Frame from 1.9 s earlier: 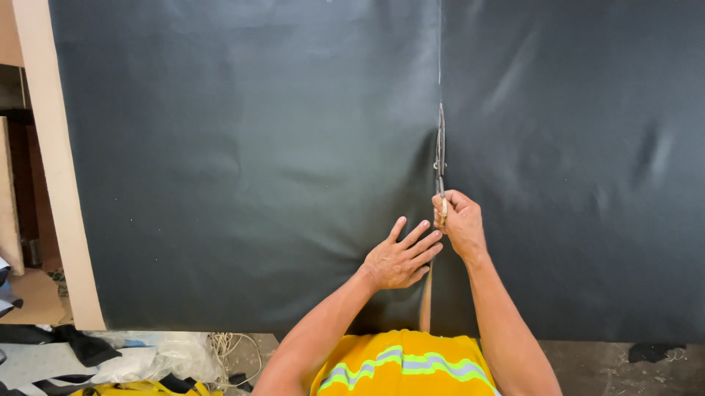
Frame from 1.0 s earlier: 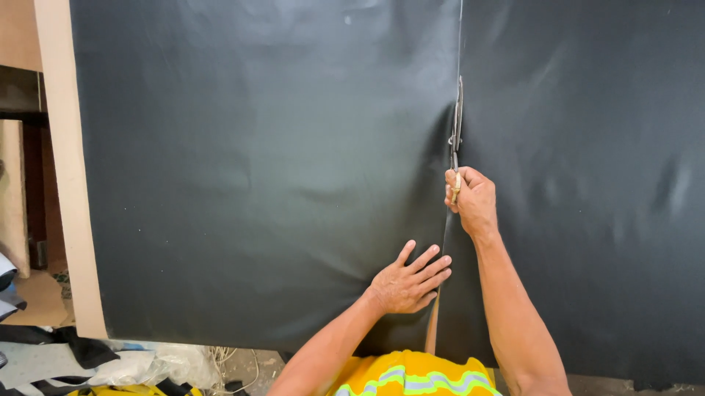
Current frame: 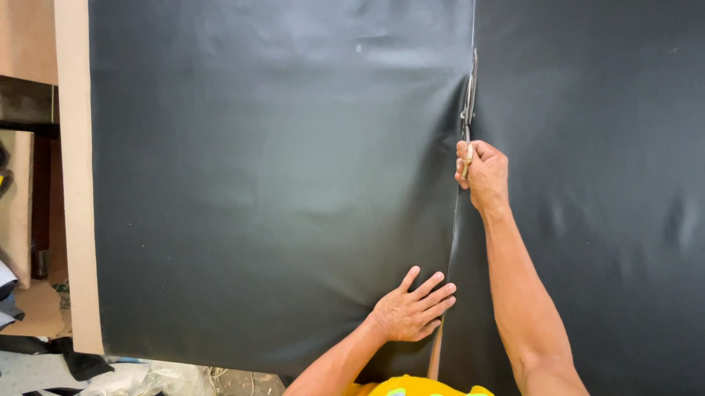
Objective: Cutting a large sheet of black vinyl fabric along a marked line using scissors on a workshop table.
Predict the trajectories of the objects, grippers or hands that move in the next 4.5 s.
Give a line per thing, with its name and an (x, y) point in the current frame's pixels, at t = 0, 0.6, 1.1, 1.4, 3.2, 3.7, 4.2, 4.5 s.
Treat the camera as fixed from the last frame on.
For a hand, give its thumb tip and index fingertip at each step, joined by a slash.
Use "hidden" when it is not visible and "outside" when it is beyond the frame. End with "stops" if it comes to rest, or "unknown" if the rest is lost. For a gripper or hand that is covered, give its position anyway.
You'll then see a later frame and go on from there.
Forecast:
large metal scissors: (468, 116) (475, 74) (477, 39) (475, 22) outside outside (472, 108) (397, 315)
right hand: (458, 141)/(461, 160) (465, 100)/(466, 118) (467, 65)/(469, 83) (467, 45)/(469, 67) outside outside (474, 140)/(481, 158) (408, 360)/(425, 372)

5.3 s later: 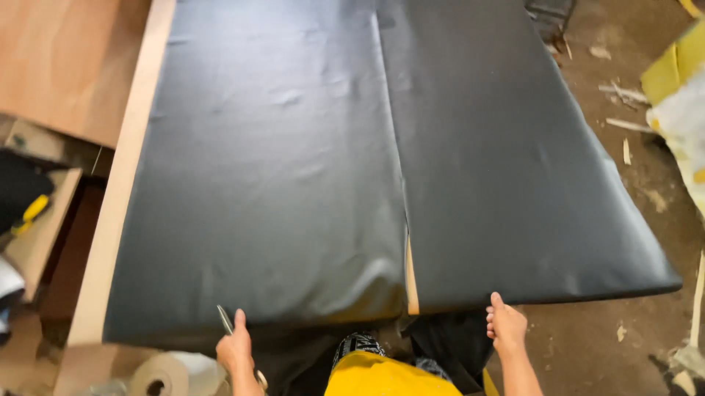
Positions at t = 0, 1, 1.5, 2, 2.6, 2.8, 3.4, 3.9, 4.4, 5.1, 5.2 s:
large metal scissors: (237, 343) outside (247, 377) (260, 341) outside outside (354, 386) (447, 377) (459, 376) (419, 339) (415, 326)
large black vinyl sheet: (377, 165) (377, 191) (383, 214) (384, 200) (385, 232) (385, 257) (384, 252) (384, 252) (384, 262) stops
left hand: (239, 310)/(248, 339) (232, 383)/(229, 395) outside (266, 312)/(262, 330) (269, 378)/(261, 387) outside (361, 375)/(360, 395) (406, 338)/(407, 339) (399, 319)/(391, 330) (399, 360)/(389, 368) (399, 359)/(389, 366)
right hand: (496, 290)/(486, 310) (499, 366)/(500, 387) outside (494, 291)/(490, 309) (503, 358)/(507, 389) outside outside outside outside (426, 368)/(423, 373) (422, 356)/(419, 361)

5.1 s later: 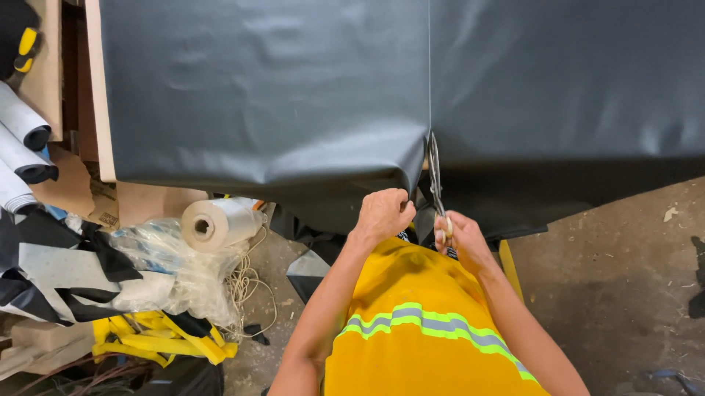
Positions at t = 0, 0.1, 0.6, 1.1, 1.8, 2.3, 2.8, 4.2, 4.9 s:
large metal scissors: (436, 189) (434, 176) (432, 152) (431, 151) (433, 138) (434, 134) (435, 119) (433, 65) (432, 11)
large black vinyl sheet: (408, 110) (405, 108) (392, 103) (391, 99) (392, 94) (411, 110) stops
left hand: (410, 205)/(399, 212) (410, 205)/(399, 210) (412, 203)/(402, 210) (411, 203)/(400, 209) (414, 204)/(402, 208) (423, 166)/(429, 146) (434, 166)/(441, 135) (429, 166)/(441, 132) (427, 167)/(442, 132)
right hand: (438, 216)/(434, 221) (436, 205)/(432, 210) (429, 182)/(427, 190) (427, 183)/(425, 192) (428, 169)/(427, 179) (433, 153)/(431, 169) (429, 148)/(428, 161) (429, 97)/(426, 106) (426, 42)/(424, 53)

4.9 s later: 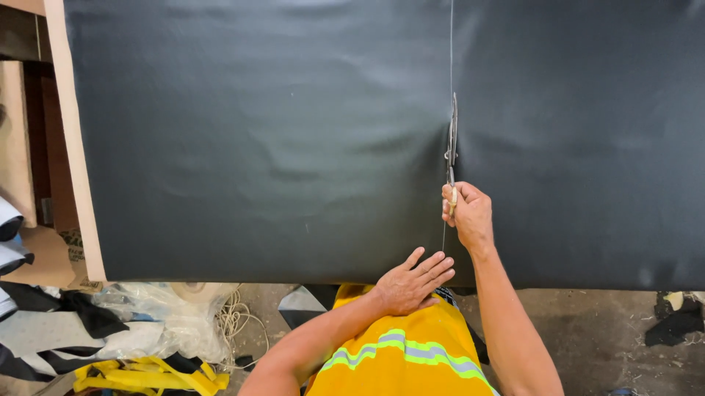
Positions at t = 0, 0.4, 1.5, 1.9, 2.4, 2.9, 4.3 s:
large metal scissors: (452, 156) (454, 127) (455, 22) (455, 15) (455, 19) outside outside
left hand: (440, 301)/(456, 271) (442, 302)/(455, 271) (439, 297)/(451, 267) (436, 239)/(444, 219) (444, 132)/(459, 97) stops
right hand: (444, 185)/(442, 196) (447, 157)/(449, 176) (448, 51)/(448, 69) (449, 40)/(449, 60) (450, 49)/(446, 63) (448, 31)/(447, 44) outside

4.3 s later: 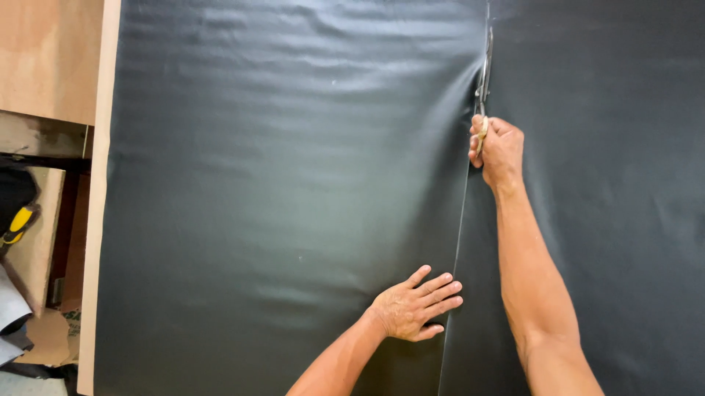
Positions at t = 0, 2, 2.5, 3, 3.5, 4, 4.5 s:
large metal scissors: (483, 93) outside (502, 87) (512, 222) outside (299, 394) outside
right hand: (475, 115)/(474, 133) outside unknown

